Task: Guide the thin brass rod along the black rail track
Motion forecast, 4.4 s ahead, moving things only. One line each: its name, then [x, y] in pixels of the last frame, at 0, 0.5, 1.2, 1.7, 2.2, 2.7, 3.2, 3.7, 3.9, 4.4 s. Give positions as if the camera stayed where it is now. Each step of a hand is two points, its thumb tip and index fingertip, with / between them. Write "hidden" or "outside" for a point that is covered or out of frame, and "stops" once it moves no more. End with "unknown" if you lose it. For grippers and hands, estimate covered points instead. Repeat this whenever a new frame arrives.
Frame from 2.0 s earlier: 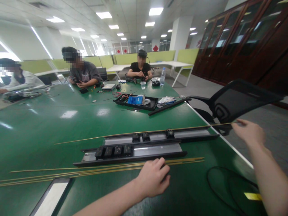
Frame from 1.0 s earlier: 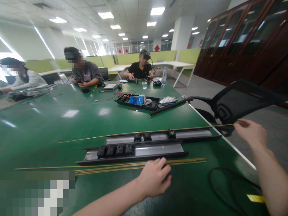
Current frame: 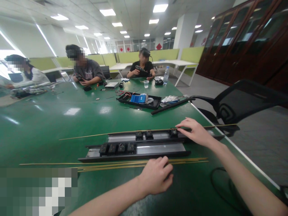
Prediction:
right hand: [179, 130]/[176, 128] [177, 129]/[175, 130] [177, 129]/[175, 130] [179, 130]/[177, 130] [180, 129]/[179, 129] [182, 129]/[182, 129] [184, 129]/[184, 129] [186, 129]/[187, 129] [187, 129]/[188, 129] [189, 129]/[189, 129]

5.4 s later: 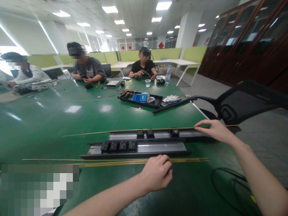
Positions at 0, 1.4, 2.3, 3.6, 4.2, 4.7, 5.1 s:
right hand: [195, 128]/[195, 128] [207, 128]/[208, 127] [221, 127]/[221, 127] [231, 127]/[231, 126] [235, 126]/[236, 124] [236, 126]/[237, 125] [238, 126]/[238, 124]

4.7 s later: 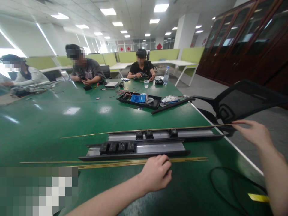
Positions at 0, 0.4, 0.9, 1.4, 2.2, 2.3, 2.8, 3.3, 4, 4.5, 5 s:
right hand: [233, 125]/[234, 124] [235, 125]/[235, 123] [237, 125]/[238, 124] [243, 125]/[243, 127] [241, 125]/[243, 124] [240, 125]/[243, 124] [241, 126]/[242, 125] [241, 126]/[243, 124] [234, 117]/[234, 114] [185, 127]/[181, 124] [180, 130]/[175, 129]

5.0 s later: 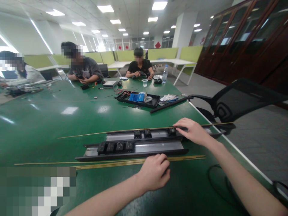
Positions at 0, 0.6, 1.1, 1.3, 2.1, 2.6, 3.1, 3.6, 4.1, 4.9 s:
right hand: [178, 129]/[173, 128] [177, 128]/[173, 129] [177, 128]/[174, 128] [178, 128]/[174, 128] [179, 127]/[178, 128] [182, 127]/[180, 128] [186, 127]/[185, 127] [189, 127]/[189, 127] [191, 126]/[191, 127] [198, 126]/[199, 126]

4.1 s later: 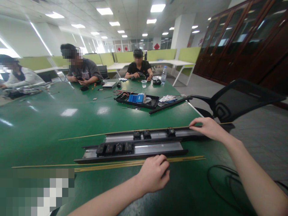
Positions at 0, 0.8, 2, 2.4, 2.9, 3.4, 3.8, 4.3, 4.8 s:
right hand: [190, 127]/[191, 127] [197, 126]/[198, 127] [206, 126]/[207, 125] [209, 125]/[211, 125] [213, 125]/[214, 125] [215, 125]/[217, 125] [217, 124]/[221, 124] [222, 123]/[224, 123] [225, 122]/[227, 122]

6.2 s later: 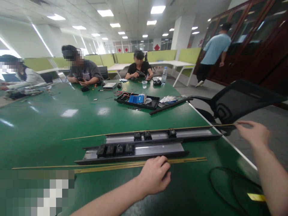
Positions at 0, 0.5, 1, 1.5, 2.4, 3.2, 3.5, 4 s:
right hand: [235, 124]/[238, 124] [236, 124]/[240, 121] [236, 123]/[239, 121] [236, 123]/[237, 121] [203, 120]/[200, 118] [177, 129]/[175, 129] stops

